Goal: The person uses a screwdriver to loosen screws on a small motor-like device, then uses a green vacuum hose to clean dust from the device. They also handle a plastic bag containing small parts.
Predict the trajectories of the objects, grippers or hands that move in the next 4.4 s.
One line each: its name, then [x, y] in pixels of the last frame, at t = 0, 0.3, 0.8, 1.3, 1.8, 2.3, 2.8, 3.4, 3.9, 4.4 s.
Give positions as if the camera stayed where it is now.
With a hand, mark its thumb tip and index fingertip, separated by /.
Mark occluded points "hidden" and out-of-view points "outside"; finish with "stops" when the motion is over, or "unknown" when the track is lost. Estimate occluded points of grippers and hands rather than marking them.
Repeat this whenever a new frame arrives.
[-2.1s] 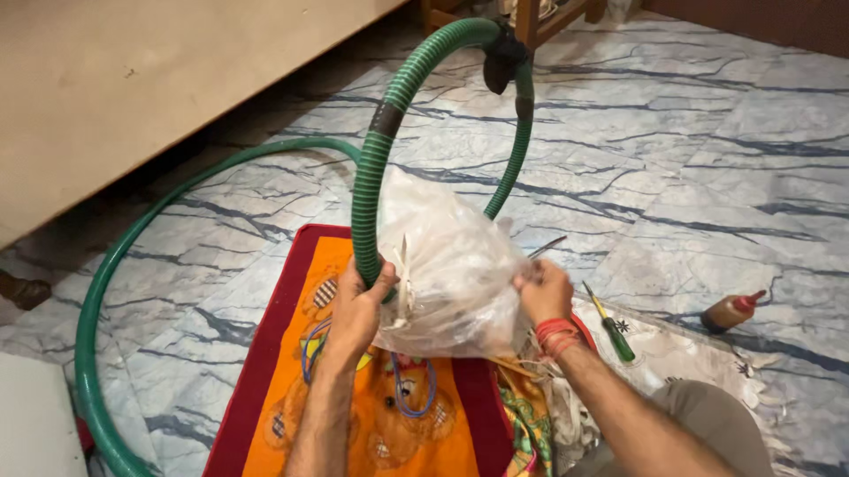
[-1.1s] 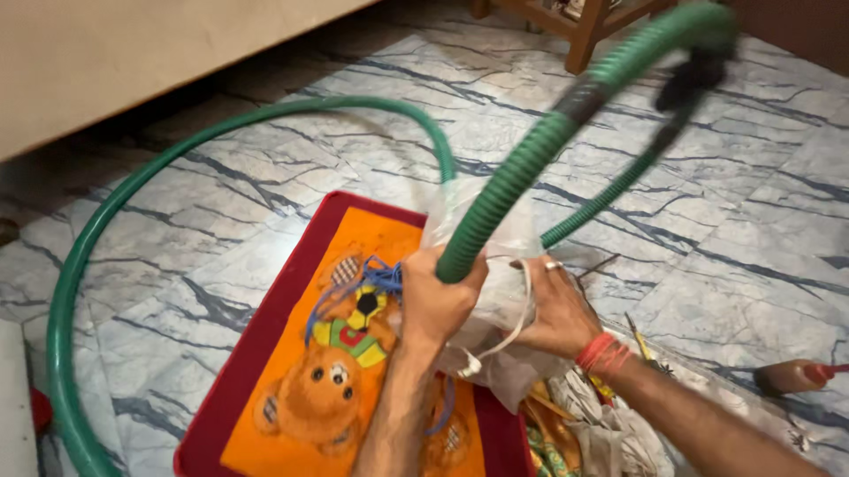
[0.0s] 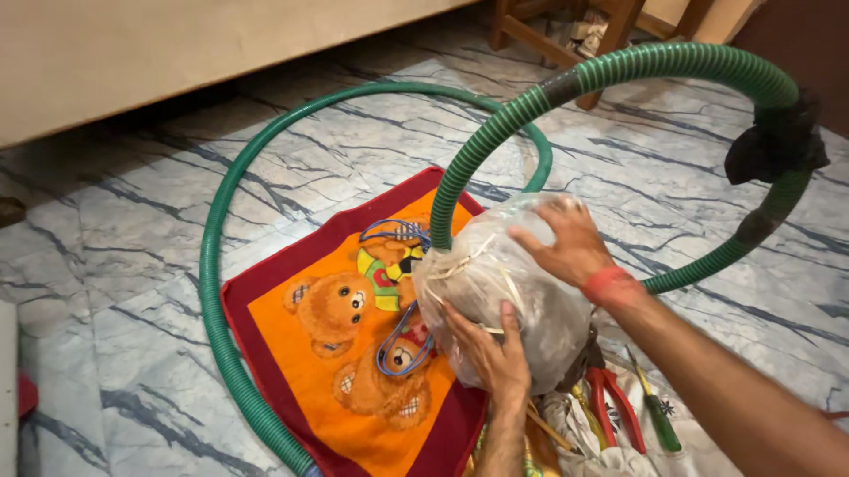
motor wrapped in a translucent plastic bag: [501, 289] [512, 305] [512, 298] [508, 307] [498, 299] [502, 296] [496, 294] [502, 289] [502, 281] [504, 297]
left hand: [509, 311]/[446, 306] [494, 331]/[448, 317] [497, 361]/[479, 342] [490, 359]/[439, 348] [552, 371]/[532, 321] [579, 361]/[554, 321] [586, 353]/[548, 325] [540, 332]/[538, 317] [527, 315]/[533, 300] [524, 275]/[522, 271]
right hand: [519, 237]/[531, 224] [515, 264]/[520, 250] [556, 292]/[545, 292] [567, 311]/[558, 306] [572, 311]/[568, 290] [539, 309]/[552, 299] [542, 299]/[545, 293] [552, 287]/[549, 278] [554, 292]/[548, 282] [553, 290]/[556, 282]

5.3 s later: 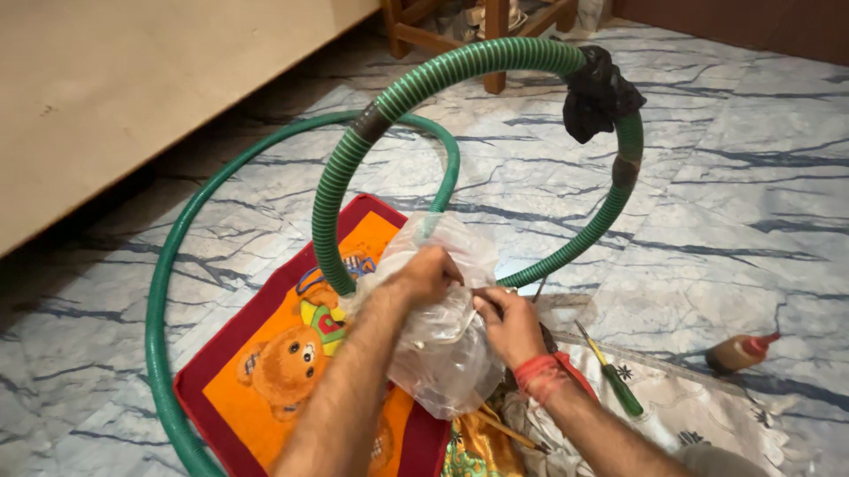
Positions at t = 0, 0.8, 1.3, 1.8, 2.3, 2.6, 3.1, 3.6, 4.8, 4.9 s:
motor wrapped in a translucent plastic bag: [435, 318] [439, 298] [434, 303] [428, 296] [434, 283] [435, 292] [424, 303] [432, 298] [428, 304] [425, 302]
left hand: [451, 280]/[460, 277] [443, 333]/[433, 330] [430, 338]/[427, 340] [428, 342]/[426, 339] [437, 335]/[393, 332] [486, 321]/[463, 287] [481, 320]/[458, 284] [477, 332]/[432, 290] [459, 350]/[449, 348] [458, 344]/[452, 342]
right hand: [478, 302]/[476, 295] [475, 328]/[482, 285] [477, 337]/[480, 288] [470, 324]/[480, 279] [486, 305]/[476, 271] [490, 302]/[479, 288] [441, 268]/[434, 248] [480, 291]/[475, 288] [481, 328]/[475, 283] [482, 330]/[475, 284]

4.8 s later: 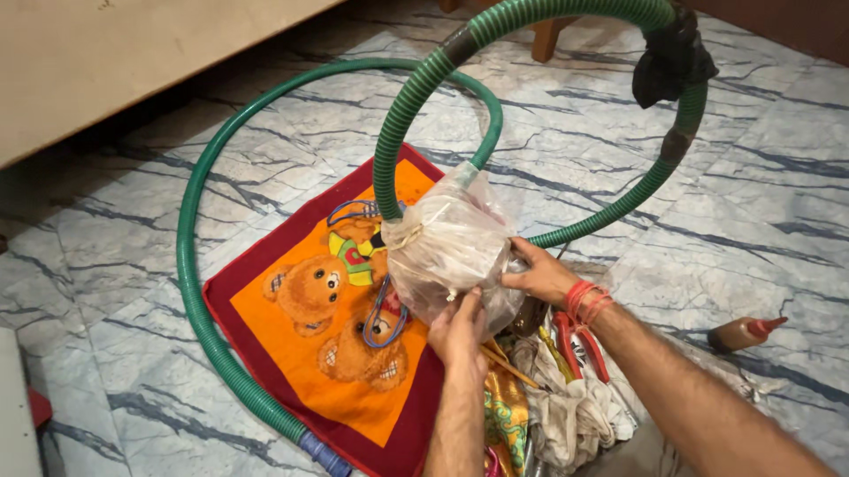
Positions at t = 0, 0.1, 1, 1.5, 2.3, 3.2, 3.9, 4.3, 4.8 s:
left hand: [475, 294]/[464, 293] [474, 289]/[467, 288] [476, 285]/[473, 288] [479, 284]/[468, 281] [480, 290]/[465, 283] [500, 254]/[481, 234] [498, 268]/[481, 243] stops
right hand: [499, 277]/[497, 236] [499, 280]/[497, 238] [498, 271]/[493, 241] [496, 279]/[501, 238] [496, 278]/[498, 236] [505, 260]/[496, 256] [494, 239]/[505, 263] [489, 239]/[482, 233] [499, 237]/[484, 231]

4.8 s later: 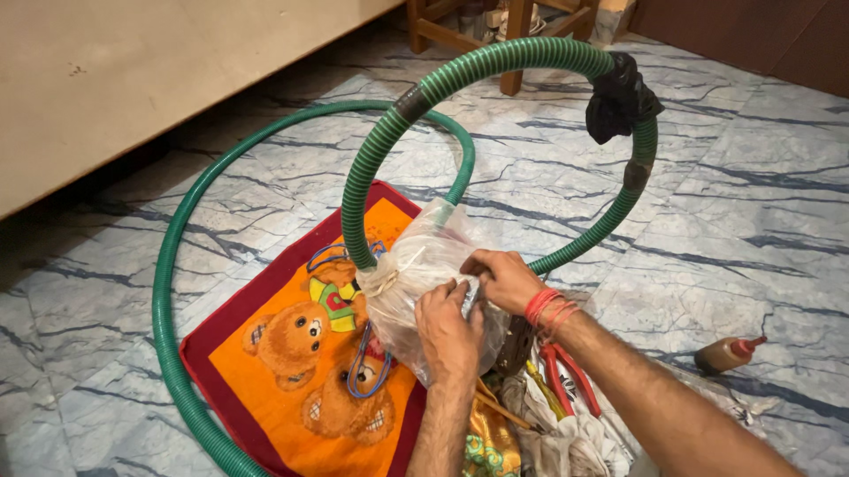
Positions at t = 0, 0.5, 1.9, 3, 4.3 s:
motor wrapped in a translucent plastic bag: [427, 285] [434, 284] [452, 298] [451, 315] [448, 317]
left hand: [477, 308]/[462, 282] [468, 305]/[466, 286] [467, 272]/[434, 243] [464, 239]/[427, 207] [475, 244]/[438, 211]
right hand: [481, 273]/[466, 268] [454, 272]/[460, 284] [464, 312]/[474, 257] [464, 244]/[462, 204] [475, 251]/[471, 209]

